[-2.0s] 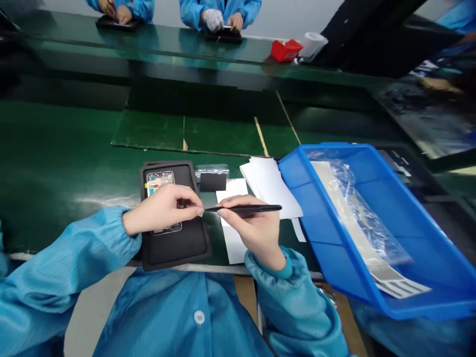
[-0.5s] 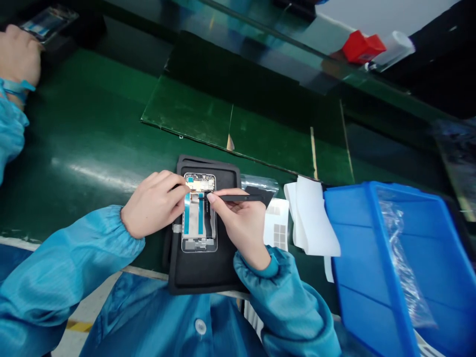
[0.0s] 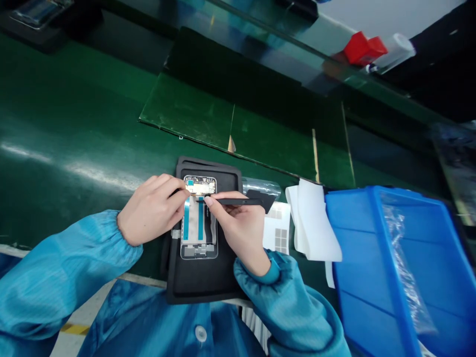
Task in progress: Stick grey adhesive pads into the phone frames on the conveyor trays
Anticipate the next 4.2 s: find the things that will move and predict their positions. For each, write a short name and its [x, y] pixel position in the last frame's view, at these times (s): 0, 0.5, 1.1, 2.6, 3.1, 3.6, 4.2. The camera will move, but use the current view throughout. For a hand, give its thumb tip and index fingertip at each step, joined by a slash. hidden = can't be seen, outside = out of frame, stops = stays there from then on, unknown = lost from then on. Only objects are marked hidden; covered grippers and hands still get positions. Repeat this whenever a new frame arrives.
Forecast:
black tweezers: [232, 201] [232, 202] [232, 202] [284, 247] [296, 244] [310, 241] [329, 208]
black tray with phone frame: [206, 232] [206, 232] [206, 232] [214, 242] [224, 226] [211, 245] [119, 207]
left hand: [185, 200]/[188, 196] [185, 200]/[189, 196] [184, 201]/[189, 197] [178, 205]/[170, 206] [177, 197]/[177, 193] [168, 174]/[165, 180] [116, 128]/[105, 116]
right hand: [207, 198]/[210, 199] [207, 199]/[210, 199] [207, 199]/[210, 200] [258, 236]/[254, 231] unknown

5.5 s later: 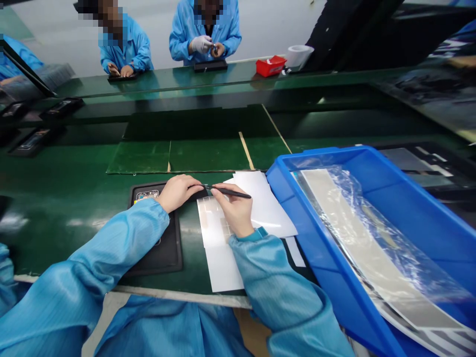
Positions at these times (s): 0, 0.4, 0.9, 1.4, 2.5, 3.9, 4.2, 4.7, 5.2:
black tweezers: [231, 192] [231, 192] [232, 191] [236, 188] [162, 199] [165, 201] [172, 195] [246, 234] [255, 241]
left hand: [202, 187]/[201, 187] [202, 187]/[201, 188] [203, 188]/[202, 188] [162, 189]/[165, 183] [140, 210]/[145, 210] [142, 213]/[147, 212] [141, 218]/[148, 214] [172, 227]/[176, 224] [213, 233]/[218, 234]
right hand: [213, 189]/[215, 186] [213, 190]/[216, 186] [215, 188]/[217, 186] [217, 186]/[221, 185] [147, 204]/[154, 205] [150, 206]/[156, 207] [157, 197]/[162, 197] [228, 232]/[232, 227] [237, 239]/[239, 235]

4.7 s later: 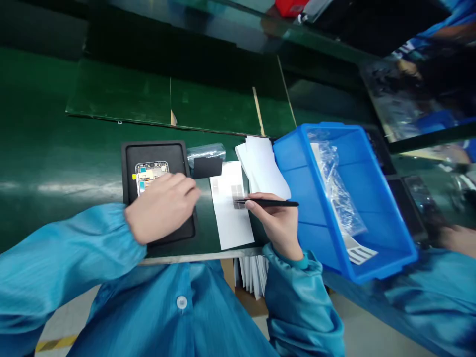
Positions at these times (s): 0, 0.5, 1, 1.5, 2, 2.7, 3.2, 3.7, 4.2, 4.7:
black tweezers: [268, 202] [267, 206] [268, 208] [268, 208] [287, 212] [240, 200] [213, 187] [179, 176] stops
grey adhesive pad: hidden hidden hidden hidden [245, 210] [200, 204] [176, 194] [149, 185] stops
left hand: [192, 199]/[193, 194] [225, 200]/[226, 200] [225, 201]/[227, 199] [225, 200]/[227, 200] [233, 204]/[237, 199] [194, 202]/[197, 205] [145, 177]/[149, 176] [138, 183]/[141, 183] stops
right hand: [247, 201]/[250, 195] [249, 205]/[251, 201] [250, 206]/[250, 201] [250, 206]/[250, 202] [261, 208]/[264, 205] [216, 204]/[219, 197] [189, 189]/[195, 186] [155, 179]/[162, 179] stops

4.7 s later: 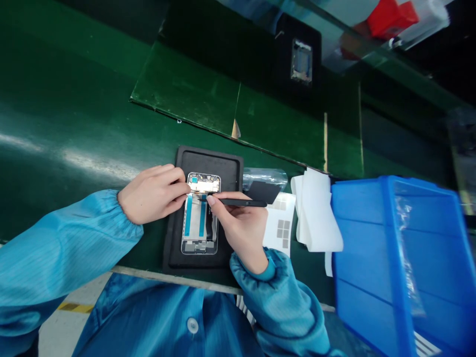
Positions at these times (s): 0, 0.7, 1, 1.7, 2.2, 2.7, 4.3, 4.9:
black tweezers: [237, 201] [235, 202] [234, 202] [245, 201] [249, 195] [300, 205] hidden hidden
black tray with phone frame: [204, 210] [204, 210] [204, 210] [204, 210] [205, 214] [147, 202] hidden hidden
black tray with phone frame: [298, 61] [298, 61] [298, 61] [298, 61] [298, 61] [298, 61] [298, 61] [233, 147]
left hand: [187, 194]/[186, 192] [187, 194]/[185, 193] [187, 199]/[190, 196] [187, 210]/[194, 203] [180, 183]/[171, 172] [122, 159]/[110, 147] unknown
right hand: [210, 197]/[213, 197] [210, 198]/[212, 197] [209, 198]/[212, 196] [220, 194]/[221, 192] [229, 191]/[227, 189] [263, 203]/[255, 196] unknown

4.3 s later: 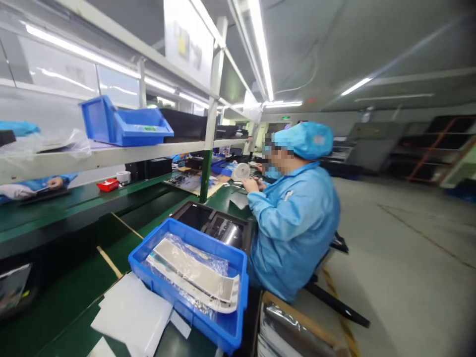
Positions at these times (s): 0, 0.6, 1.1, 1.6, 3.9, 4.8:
black tweezers: hidden hidden [109, 300] [106, 309] hidden outside
black tray with phone frame: [13, 288] outside outside outside outside outside

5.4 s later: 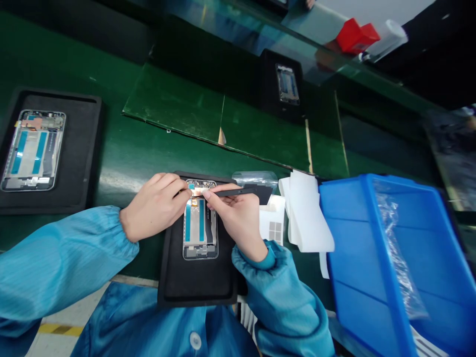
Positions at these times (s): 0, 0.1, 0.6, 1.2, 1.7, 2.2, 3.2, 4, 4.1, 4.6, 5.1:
black tweezers: [229, 191] [229, 192] [247, 197] [326, 241] [290, 231] [293, 231] [315, 256] [260, 229] [259, 228] [241, 203] [233, 207]
grey adhesive pad: hidden hidden hidden hidden hidden hidden [254, 243] [211, 225] [211, 225] [200, 202] [196, 203]
left hand: [187, 199]/[189, 196] [187, 199]/[189, 196] [187, 207]/[194, 199] [234, 223]/[234, 214] [249, 225]/[250, 214] [250, 225]/[252, 214] [258, 236]/[251, 231] [213, 220]/[209, 222] [213, 220]/[209, 222] [185, 203]/[186, 200] [187, 204]/[185, 202]
right hand: [204, 191]/[208, 194] [204, 191]/[208, 194] [221, 192]/[224, 193] [301, 234]/[296, 231] [272, 226]/[269, 221] [274, 227]/[271, 223] [280, 245]/[281, 239] [233, 226]/[235, 217] [232, 224]/[234, 217] [214, 200]/[217, 201] [207, 202]/[209, 202]

